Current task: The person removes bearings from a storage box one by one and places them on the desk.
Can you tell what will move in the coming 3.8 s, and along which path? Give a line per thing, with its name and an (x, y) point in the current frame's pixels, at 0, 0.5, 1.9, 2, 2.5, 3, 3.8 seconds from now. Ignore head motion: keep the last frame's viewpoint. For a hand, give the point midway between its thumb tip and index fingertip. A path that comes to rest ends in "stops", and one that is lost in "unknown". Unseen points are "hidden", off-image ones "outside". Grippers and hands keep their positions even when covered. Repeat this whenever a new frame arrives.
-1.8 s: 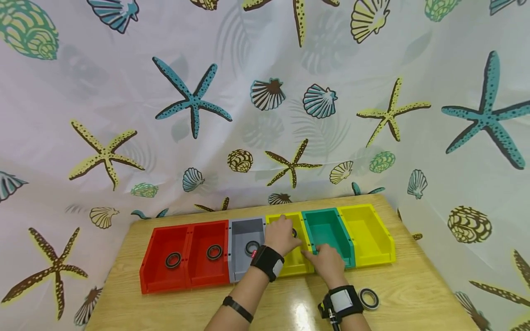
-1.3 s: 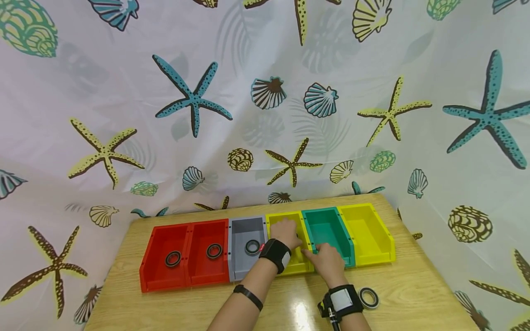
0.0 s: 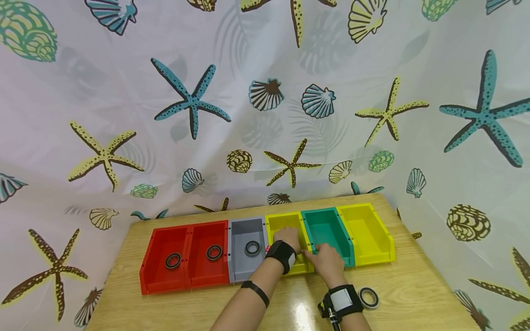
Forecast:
left hand: (297, 241) (297, 239) (302, 272) (303, 280) (303, 294) (302, 298) (302, 299)
right hand: (309, 246) (309, 246) (309, 246) (309, 246) (309, 247) (308, 246) (346, 233)

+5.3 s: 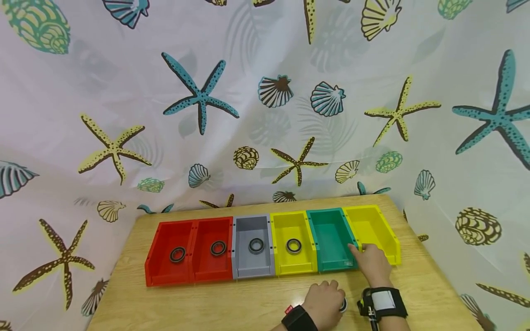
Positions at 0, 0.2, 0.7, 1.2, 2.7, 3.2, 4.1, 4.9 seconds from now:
black and silver ring bearing: (341, 304) (341, 304) (342, 304) (351, 273) hidden hidden hidden hidden
left hand: (340, 301) (338, 303) (338, 302) (345, 276) (339, 238) (339, 241) (338, 239) (343, 242)

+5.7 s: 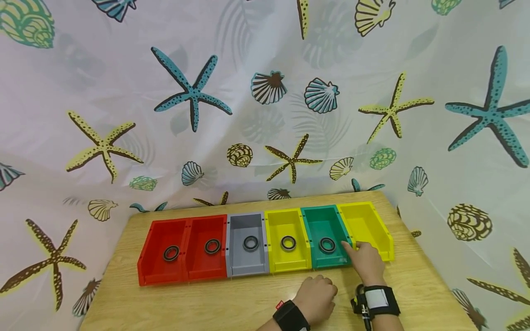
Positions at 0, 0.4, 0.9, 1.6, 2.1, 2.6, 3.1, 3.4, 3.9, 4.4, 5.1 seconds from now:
black and silver ring bearing: (363, 291) (363, 291) (363, 291) (363, 291) (370, 297) (371, 297) (370, 301) (369, 303) stops
left hand: (332, 294) (331, 296) (330, 295) (348, 294) (368, 288) (365, 296) (364, 298) (362, 299) stops
right hand: (346, 242) (345, 244) (380, 230) (386, 241) (384, 245) stops

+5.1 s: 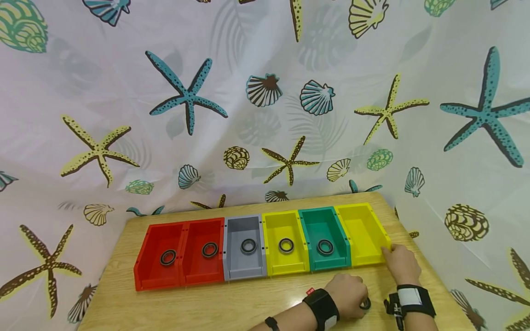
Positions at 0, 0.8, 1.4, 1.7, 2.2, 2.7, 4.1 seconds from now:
black and silver ring bearing: (364, 303) (372, 291) (372, 270) (366, 260) (363, 253) (364, 246) (372, 241)
left hand: (357, 301) (364, 291) (364, 271) (361, 264) (359, 255) (358, 251) (368, 245)

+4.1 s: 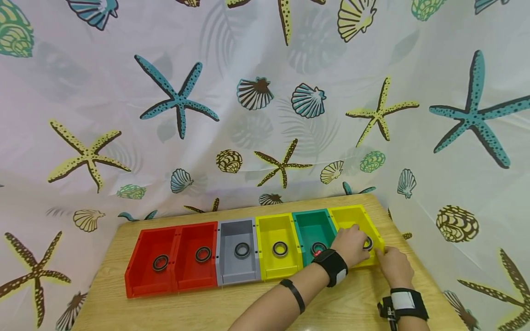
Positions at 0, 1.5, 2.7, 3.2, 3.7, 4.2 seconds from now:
black and silver ring bearing: (365, 243) hidden hidden (352, 249) stops
left hand: (361, 247) (354, 243) (355, 247) (351, 236) (322, 243) (257, 263)

